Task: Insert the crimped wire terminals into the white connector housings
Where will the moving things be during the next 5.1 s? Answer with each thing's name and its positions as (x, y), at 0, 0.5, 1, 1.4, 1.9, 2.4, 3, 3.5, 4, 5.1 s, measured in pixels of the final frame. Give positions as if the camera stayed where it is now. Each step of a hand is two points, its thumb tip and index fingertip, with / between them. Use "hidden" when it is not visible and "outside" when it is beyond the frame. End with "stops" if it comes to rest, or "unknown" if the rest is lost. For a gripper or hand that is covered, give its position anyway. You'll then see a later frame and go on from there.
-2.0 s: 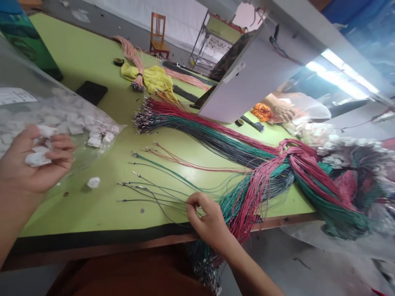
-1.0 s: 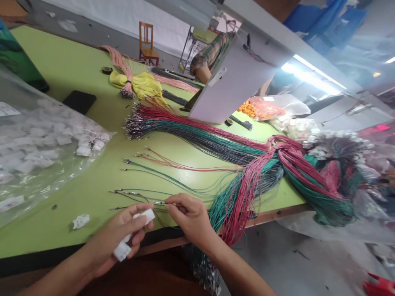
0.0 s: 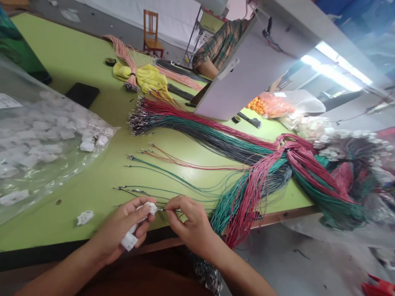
black crimped wire: (170, 210) (168, 216) (171, 219) (170, 220) (168, 222) (168, 226) (173, 223) (172, 224) (173, 224) (167, 223)
green crimped wire: hidden hidden (180, 181) (156, 220) (170, 201) (168, 210) (176, 212) (177, 212) (177, 212) (166, 216)
red crimped wire: hidden hidden hidden hidden hidden hidden hidden (199, 160) (202, 165) (171, 205)
right hand: (171, 208)/(167, 215) (164, 213)/(160, 218) (182, 193)/(180, 198) (166, 213)/(164, 218) (171, 200)/(168, 205) (167, 208)/(164, 215) (178, 185)/(175, 189) (208, 158)/(203, 159) (213, 160)/(211, 163) (173, 204)/(170, 213)

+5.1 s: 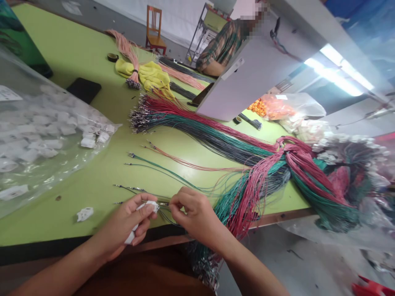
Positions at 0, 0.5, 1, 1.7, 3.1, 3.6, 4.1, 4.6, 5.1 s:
red crimped wire: (172, 204) (170, 204) (170, 208) (163, 212) hidden hidden hidden hidden hidden
black crimped wire: hidden hidden hidden hidden (174, 204) (169, 212) (168, 214) (174, 226) (173, 225)
green crimped wire: hidden hidden hidden hidden (181, 178) (181, 178) (181, 178) (185, 180) (152, 228)
right hand: (174, 203)/(171, 212) (173, 203)/(172, 212) (171, 206)/(171, 214) (164, 208)/(162, 217) (175, 202)/(172, 207) (171, 209)/(167, 218) (164, 213)/(161, 219) (190, 185)/(186, 189) (164, 219)/(160, 223)

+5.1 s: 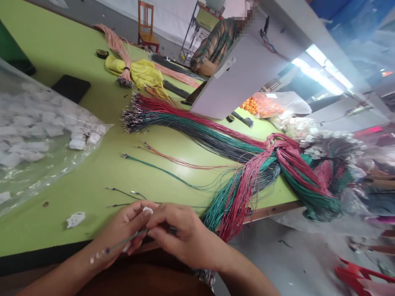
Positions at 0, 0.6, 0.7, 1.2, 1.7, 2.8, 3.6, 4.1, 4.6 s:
green crimped wire: (147, 231) (171, 203) (173, 204) (170, 207) (169, 209) (159, 213) (172, 215) (163, 214) (164, 216)
red crimped wire: hidden hidden hidden hidden hidden hidden (182, 180) (168, 207) (168, 211)
right hand: (160, 220)/(155, 224) (172, 201)/(169, 208) (174, 202)/(172, 210) (174, 205)/(170, 213) (170, 208)/(166, 215) (160, 210)/(160, 218) (186, 181)/(183, 184) (169, 204)/(165, 211) (170, 208)/(168, 218)

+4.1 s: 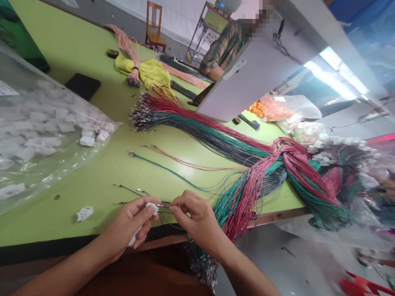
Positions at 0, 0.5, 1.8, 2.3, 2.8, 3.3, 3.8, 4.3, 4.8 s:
handful of white connector housings: (143, 222) (143, 223) (135, 224) (154, 236) (140, 226) (138, 222) (138, 225) (141, 222) (140, 220)
black crimped wire: hidden hidden (173, 206) (170, 208) (152, 221) (170, 205) (168, 214) (162, 212) (177, 207)
left hand: (157, 205)/(158, 204) (158, 205)/(159, 204) (155, 214)/(150, 210) (156, 238)/(162, 239) (164, 222)/(165, 218) (154, 200)/(156, 201) (153, 202)/(153, 192) (156, 200)/(154, 189) (152, 199)/(151, 189)
right hand: (174, 204)/(170, 210) (175, 207)/(172, 217) (201, 242)/(207, 260) (179, 210)/(175, 214) (160, 211)/(152, 214) (173, 203)/(169, 210) (170, 212)/(164, 219) (161, 209)/(159, 215) (183, 188)/(179, 190)

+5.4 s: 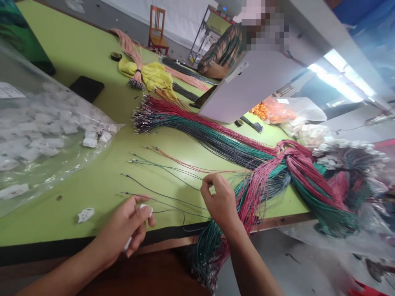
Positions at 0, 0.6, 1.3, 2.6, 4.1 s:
handful of white connector housings: (139, 224) (141, 226) hidden (149, 217) (149, 216)
black crimped wire: (177, 212) (179, 213) hidden hidden (170, 222)
green crimped wire: (199, 178) (194, 182) (148, 223) (167, 215) (169, 215)
red crimped wire: hidden hidden hidden (195, 169) (173, 210)
left hand: (153, 203)/(149, 201) (158, 208)/(154, 210) (162, 218)/(159, 220) (158, 209)/(156, 211) (158, 208)/(157, 207)
right hand: (207, 183)/(203, 185) (201, 184)/(199, 186) (158, 218)/(150, 220) (169, 213)/(164, 217) (176, 207)/(174, 215)

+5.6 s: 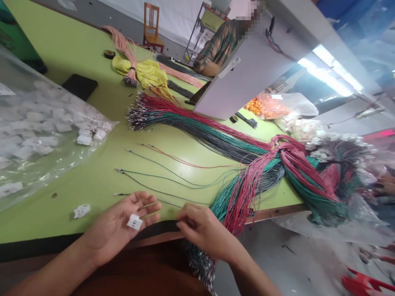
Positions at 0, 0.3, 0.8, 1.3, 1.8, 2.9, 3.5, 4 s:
handful of white connector housings: (135, 222) (137, 208) (144, 209) (147, 199) (147, 200) (148, 213) (145, 208) (147, 209)
black crimped wire: (167, 203) (170, 199) (165, 205) (167, 201) (161, 203) (162, 218) (165, 210) (166, 213)
green crimped wire: (174, 182) (174, 182) (174, 182) (174, 182) (174, 182) (174, 182) (174, 175) (163, 192)
left hand: (142, 207)/(146, 196) (136, 203)/(141, 197) (152, 198)/(152, 206) (148, 191)/(152, 195) (150, 195)/(152, 197) (152, 209)/(153, 210) (150, 202)/(151, 205) (151, 204)/(153, 208)
right hand: (183, 220)/(179, 224) (180, 200)/(176, 205) (166, 203)/(166, 210) (169, 200)/(165, 205) (165, 200)/(162, 210) (168, 197)/(166, 203) (178, 179)/(175, 182) (161, 194)/(160, 198)

